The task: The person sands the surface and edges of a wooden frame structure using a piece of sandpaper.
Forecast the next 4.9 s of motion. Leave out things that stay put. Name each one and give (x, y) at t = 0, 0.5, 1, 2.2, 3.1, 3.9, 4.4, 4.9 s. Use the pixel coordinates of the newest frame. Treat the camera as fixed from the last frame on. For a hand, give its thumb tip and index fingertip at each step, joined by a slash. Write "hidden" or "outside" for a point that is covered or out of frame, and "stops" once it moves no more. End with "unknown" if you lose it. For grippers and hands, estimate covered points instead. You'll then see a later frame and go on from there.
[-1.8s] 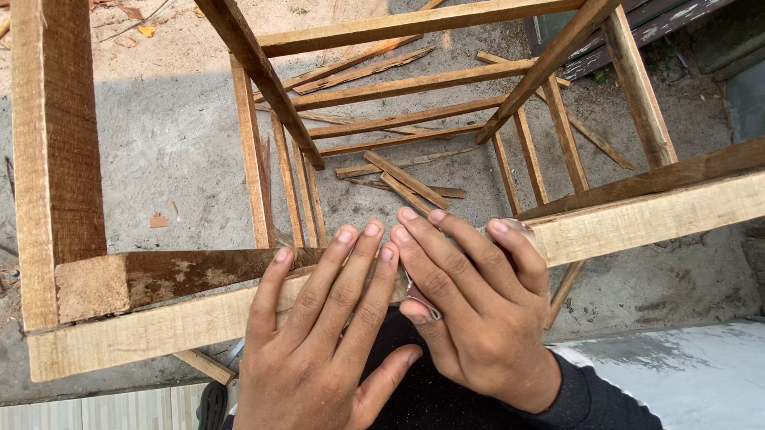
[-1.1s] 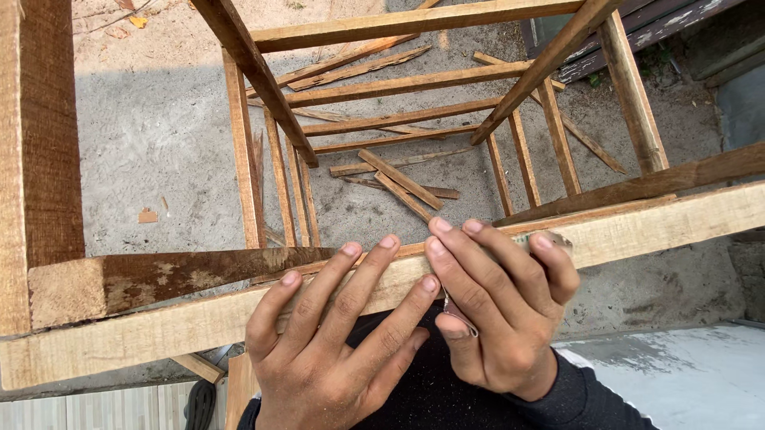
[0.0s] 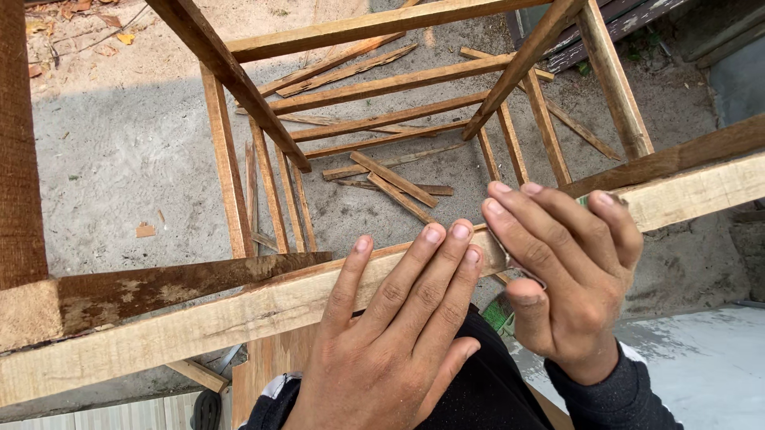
piece of maroon sandpaper: (552, 233) (646, 220) (538, 243) (383, 280) (331, 291) (367, 290) (361, 296) (365, 297)
left hand: (487, 357)/(474, 260) (487, 363)/(471, 271) (383, 333)/(339, 257) (353, 352)/(317, 264) (352, 375)/(307, 270) (342, 352)/(308, 280) (333, 351)/(301, 281) (322, 407)/(275, 295)
right hand: (532, 266)/(500, 197) (630, 280)/(578, 183) (505, 291)/(497, 189) (331, 368)/(364, 228) (275, 391)/(327, 235) (341, 337)/(364, 226) (316, 349)/(344, 232) (345, 342)/(362, 224)

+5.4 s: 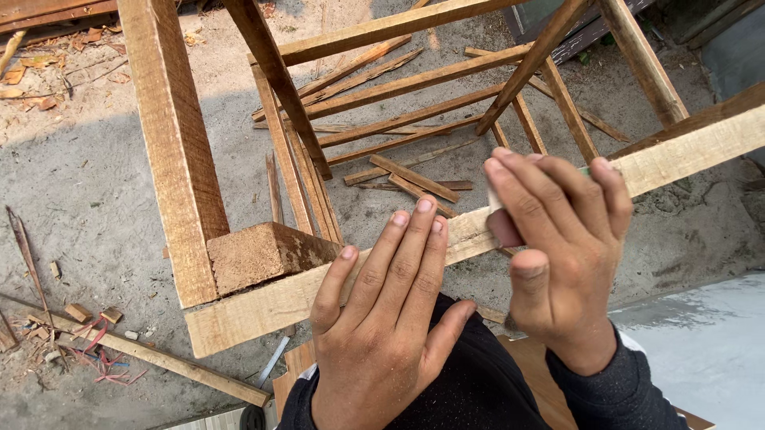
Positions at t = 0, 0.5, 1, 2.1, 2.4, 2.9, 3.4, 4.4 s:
piece of maroon sandpaper: (532, 205) (527, 218) (580, 175) (560, 214) (591, 201) (498, 239) (490, 228) (538, 215)
left hand: (479, 306)/(442, 232) (494, 336)/(445, 233) (489, 321)/(475, 243) (493, 292)/(476, 234) (490, 319)/(451, 245) (468, 328)/(422, 248) (447, 355)/(404, 255) (452, 315)/(410, 247)
right hand: (519, 252)/(474, 172) (546, 251)/(491, 174) (580, 213)/(520, 146) (551, 269)/(511, 184) (583, 230)/(534, 161) (489, 290)/(458, 197) (478, 289)/(460, 184) (528, 258)/(489, 175)

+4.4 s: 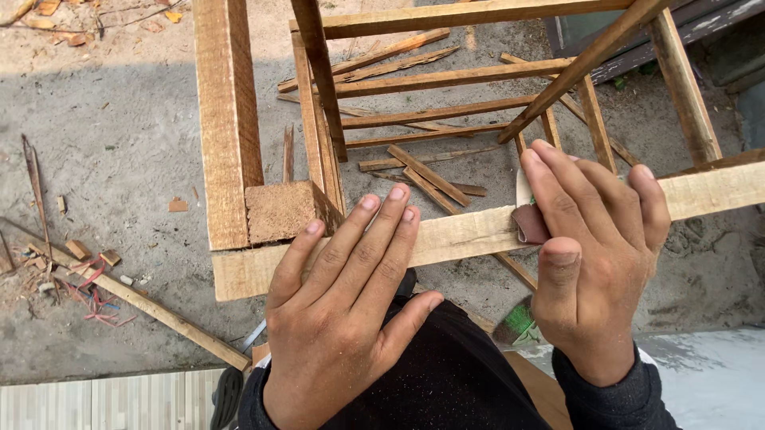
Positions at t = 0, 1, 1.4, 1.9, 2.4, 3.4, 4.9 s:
piece of maroon sandpaper: (559, 203) (482, 223) (421, 234) (351, 247) (386, 232) (487, 220) (469, 233)
left hand: (445, 297)/(415, 220) (459, 284)/(430, 210) (381, 335)/(355, 246) (315, 351)/(331, 267) (298, 352)/(322, 278) (318, 348)/(334, 265) (337, 343)/(353, 263)
right hand: (542, 244)/(511, 157) (465, 295)/(449, 182) (405, 276)/(414, 184) (295, 288)/(351, 209) (343, 268)/(384, 190) (467, 266)/(462, 190) (398, 292)/(417, 205)

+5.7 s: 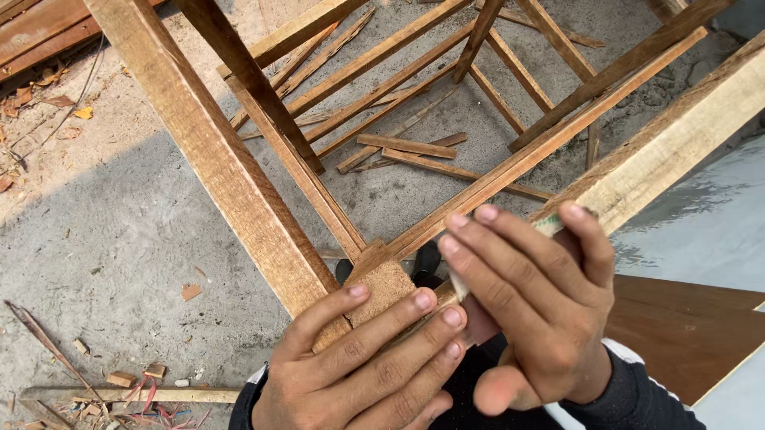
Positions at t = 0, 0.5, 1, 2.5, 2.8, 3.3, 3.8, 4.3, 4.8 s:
piece of maroon sandpaper: (504, 281) (588, 202) (577, 212) (513, 243) (454, 302) (482, 259) (406, 324) (418, 318) (386, 342)
left hand: (450, 395)/(454, 347) (485, 416)/(473, 331) (562, 330)/(514, 245) (410, 413)/(413, 295) (323, 416)/(393, 283) (284, 429)/(365, 298) (257, 383)/(343, 285) (235, 385)/(335, 289) (234, 372)/(336, 294)
right hand: (506, 403)/(450, 243) (627, 253)/(535, 155) (632, 298)/(515, 194) (519, 324)/(457, 208) (435, 409)/(408, 261) (487, 339)/(474, 203) (351, 411)/(400, 265) (352, 376)/(395, 294) (352, 392)/(380, 305)

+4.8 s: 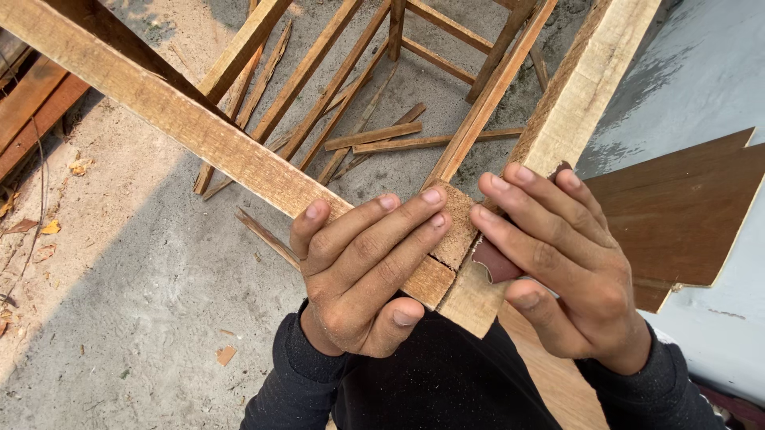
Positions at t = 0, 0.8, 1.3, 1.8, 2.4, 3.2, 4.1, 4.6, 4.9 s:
piece of maroon sandpaper: (516, 236) (504, 244) (491, 259) (514, 252) (524, 226) (482, 304) (483, 290) (519, 213) (509, 226)
left hand: (409, 308)/(447, 220) (412, 300)/(447, 222) (418, 301)/(452, 227) (421, 302)/(454, 229) (418, 300)/(451, 230) (450, 300)/(461, 241) (435, 315)/(457, 251) (425, 309)/(448, 250) (421, 308)/(449, 250)
right hand: (516, 286)/(485, 218) (500, 330)/(492, 290) (497, 321)/(487, 297) (531, 281)/(500, 271) (526, 272)/(512, 248) (516, 345)/(479, 321) (509, 335)/(475, 307) (525, 250)/(515, 225) (510, 276)/(496, 255)

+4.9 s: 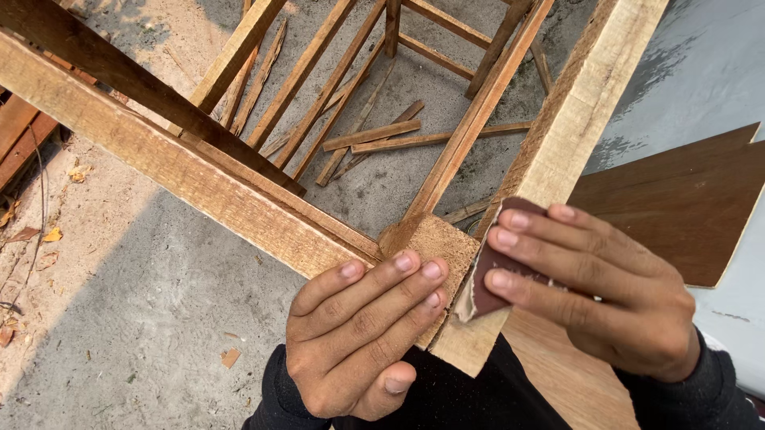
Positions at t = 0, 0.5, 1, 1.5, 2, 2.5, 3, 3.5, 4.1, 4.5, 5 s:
piece of maroon sandpaper: (502, 260) (489, 309) (476, 351) (501, 253) (491, 288) (486, 287) (564, 89) (540, 198) (473, 307) (476, 325) (478, 327)
left hand: (405, 370)/(438, 291) (407, 369)/(441, 294) (428, 364)/(444, 284) (421, 362)/(442, 295) (428, 372)/(443, 297) (425, 367)/(436, 290) (406, 350)/(423, 306) (400, 366)/(425, 305) (337, 320)/(381, 256) (342, 328)/(385, 270) (349, 340)/(387, 291)
right hand: (505, 312)/(488, 295) (492, 352)/(479, 340) (492, 382)/(467, 369) (518, 287)/(496, 276) (518, 337)/(495, 317) (520, 336)/(489, 317) (596, 113)/(563, 111) (572, 236)/(530, 221) (465, 376)/(444, 355) (459, 392)/(458, 357) (496, 369)/(463, 347)

